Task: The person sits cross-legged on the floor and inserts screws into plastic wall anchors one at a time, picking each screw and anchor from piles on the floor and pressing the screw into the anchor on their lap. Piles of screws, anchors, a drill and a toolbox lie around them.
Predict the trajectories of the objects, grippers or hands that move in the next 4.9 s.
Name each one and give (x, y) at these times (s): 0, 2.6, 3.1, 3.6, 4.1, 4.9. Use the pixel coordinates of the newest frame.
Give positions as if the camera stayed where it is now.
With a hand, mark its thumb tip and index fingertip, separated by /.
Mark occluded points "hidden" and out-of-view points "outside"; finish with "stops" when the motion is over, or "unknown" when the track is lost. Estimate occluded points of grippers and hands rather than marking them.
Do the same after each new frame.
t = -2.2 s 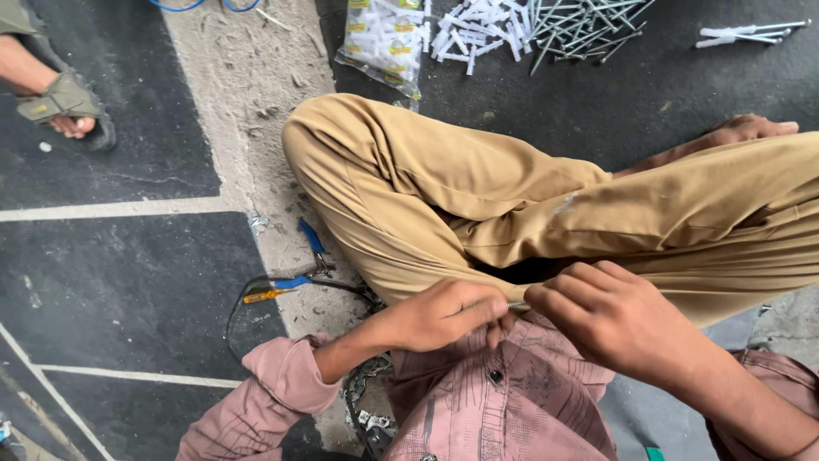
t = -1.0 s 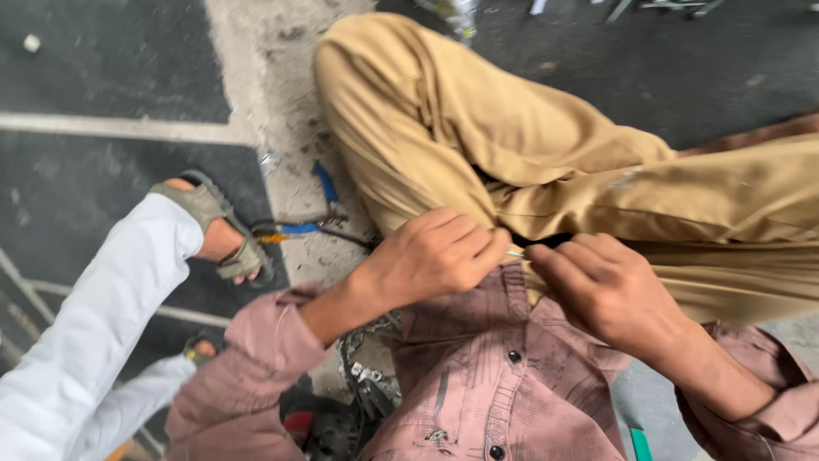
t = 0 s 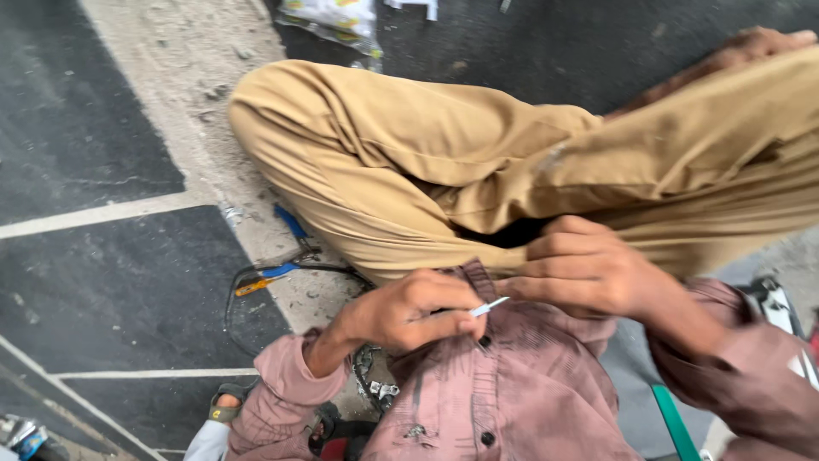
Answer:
metal screw: hidden hidden hidden hidden (453, 194) (476, 184)
white plastic wall anchor: hidden hidden hidden (425, 17) (431, 175) (453, 163)
left hand: (471, 319)/(473, 325) (511, 139)/(515, 113) unknown

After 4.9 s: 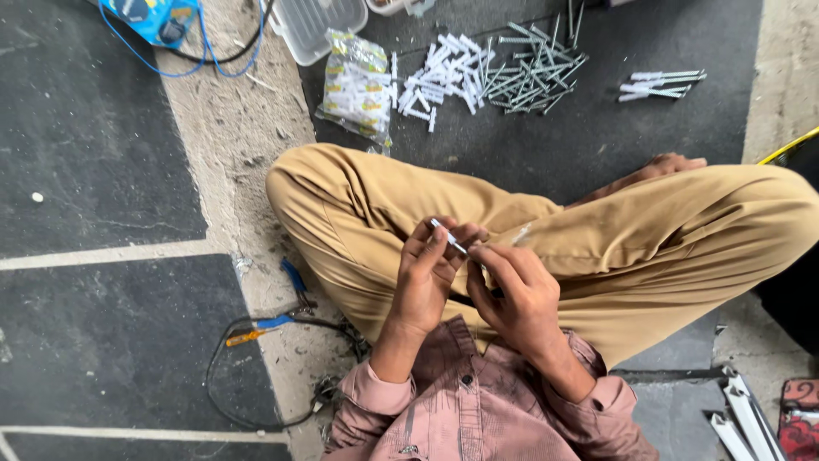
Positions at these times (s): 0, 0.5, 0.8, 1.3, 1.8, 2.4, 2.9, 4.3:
metal screw: (461, 248) (471, 253) (488, 268) (496, 257) (476, 333) (482, 282) (459, 302) (456, 323)
white plastic wall anchor: (443, 232) (452, 236) (466, 247) (466, 246) (466, 334) (469, 283) hidden (438, 325)
left hand: (438, 230)/(451, 223) (456, 240)/(468, 236) (475, 257)/(488, 254) (474, 254)/(479, 241) (460, 337)/(461, 334) (459, 285)/(447, 279) (438, 307)/(432, 301) (428, 311)/(426, 305)
right hand: (473, 271)/(476, 248) (484, 266)/(491, 253) (499, 273)/(505, 266) (504, 275)/(503, 257) (520, 329)/(493, 313) (496, 297)/(495, 280) (504, 325)/(483, 294) (472, 327)/(460, 328)

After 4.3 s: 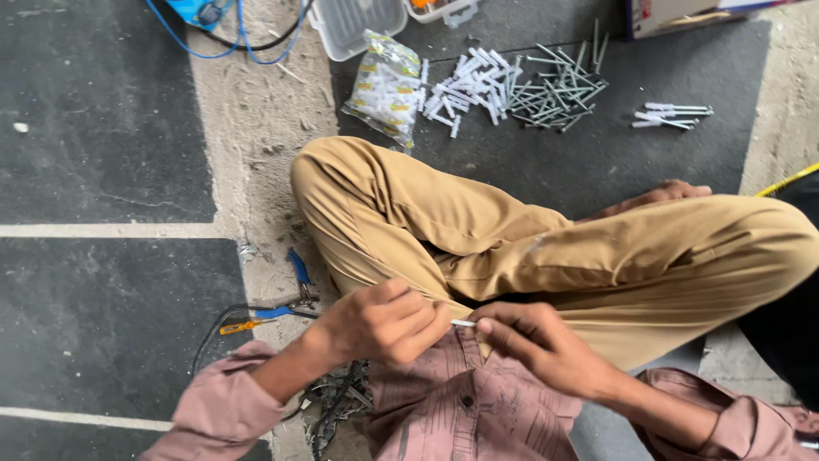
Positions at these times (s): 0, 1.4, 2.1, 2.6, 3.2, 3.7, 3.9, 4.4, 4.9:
metal screw: (466, 324) (484, 348) (488, 336) (497, 323) (496, 311) (490, 300) (489, 333) (495, 368) (502, 353)
white plastic wall anchor: (453, 321) (472, 350) (477, 334) (480, 322) (479, 304) (475, 298) (475, 332) (479, 365) (486, 348)
left hand: (445, 308)/(443, 302) (455, 357)/(471, 347) (456, 314)/(466, 297) (476, 333)/(484, 322) (463, 291)/(473, 270) (471, 295)/(464, 287) (471, 342)/(477, 343) (465, 374)/(475, 360) (461, 326)/(471, 320)
right hand: (482, 328)/(469, 329) (539, 335)/(500, 322) (497, 343)/(488, 349) (544, 332)/(512, 306) (520, 318)/(509, 300) (510, 301)/(502, 282) (539, 328)/(513, 313) (546, 370)/(524, 345) (557, 382)/(530, 342)

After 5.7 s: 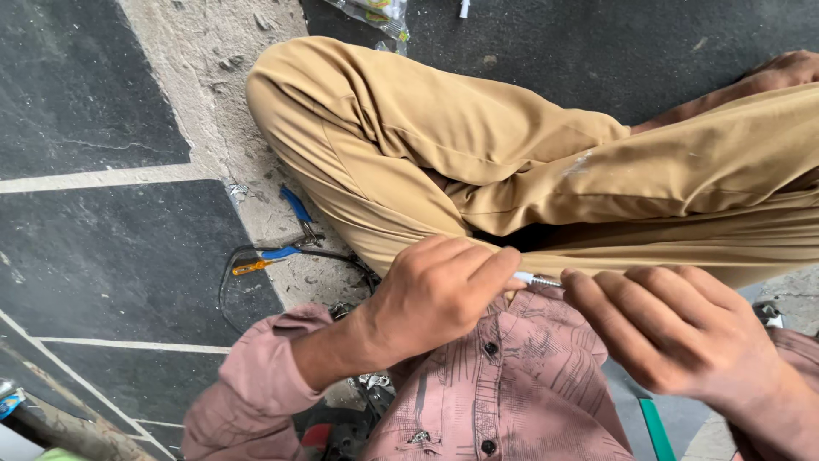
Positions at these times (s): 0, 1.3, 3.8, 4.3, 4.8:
metal screw: (548, 282) (537, 361) hidden hidden hidden
left hand: (508, 281)/(506, 258) (469, 353)/(480, 333) (528, 151)/(518, 117) outside outside
right hand: (597, 299)/(576, 270) (567, 369)/(565, 363) outside unknown

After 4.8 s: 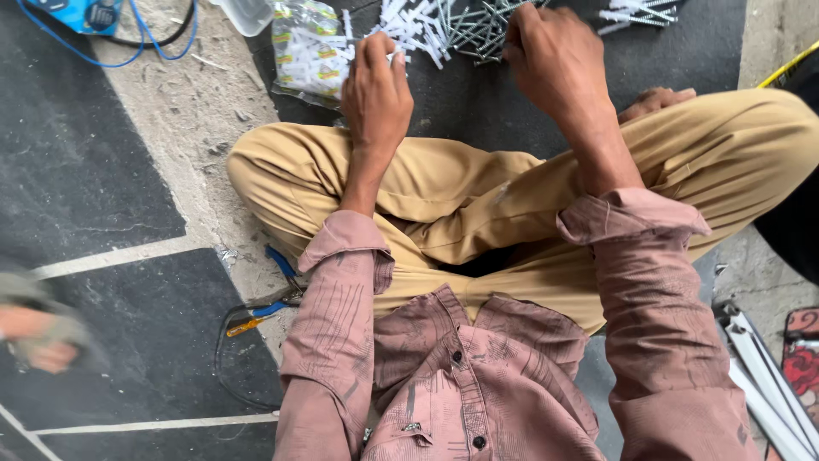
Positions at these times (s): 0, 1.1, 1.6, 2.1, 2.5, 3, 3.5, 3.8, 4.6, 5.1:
metal screw: hidden (448, 204) (438, 216) (459, 206) (461, 210) (453, 220) (457, 221) (433, 215) (458, 229) (468, 229)
white plastic wall anchor: (394, 58) (422, 185) (403, 191) (414, 196) (412, 196) (412, 202) (413, 210) (385, 205) (413, 209) (421, 209)
left hand: (409, 20)/(395, 5) (416, 185)/(431, 168) (400, 194)/(412, 170) (414, 198)/(421, 179) (410, 200)/(416, 180) (410, 205)/(418, 185) (417, 212)/(423, 201) (390, 205)/(393, 194) (414, 210)/(422, 200) (421, 211)/(430, 200)

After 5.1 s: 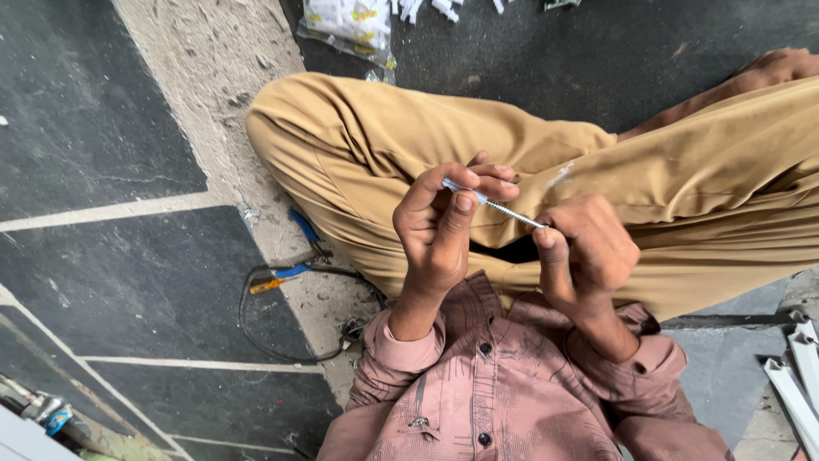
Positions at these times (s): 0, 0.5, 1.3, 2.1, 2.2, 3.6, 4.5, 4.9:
metal screw: (516, 215) (473, 196) (480, 316) (496, 282) (500, 277) (501, 285) (515, 275) (494, 373)
white plastic wall anchor: (465, 191) (434, 181) (462, 321) hidden hidden hidden (506, 275) (484, 372)
left hand: (465, 193)/(475, 181) (444, 180)/(450, 165) (458, 337)/(463, 351) (460, 274)/(463, 266) (464, 268)/(466, 259) (467, 279)/(494, 265) (499, 280)/(508, 307) (463, 381)/(480, 374)
right hand: (539, 216)/(545, 214) (510, 204)/(499, 213) (541, 301)/(502, 299) (526, 298)/(517, 280) (525, 288)/(518, 279) (546, 311)/(514, 276) (573, 279)/(526, 255) (565, 380)/(510, 363)

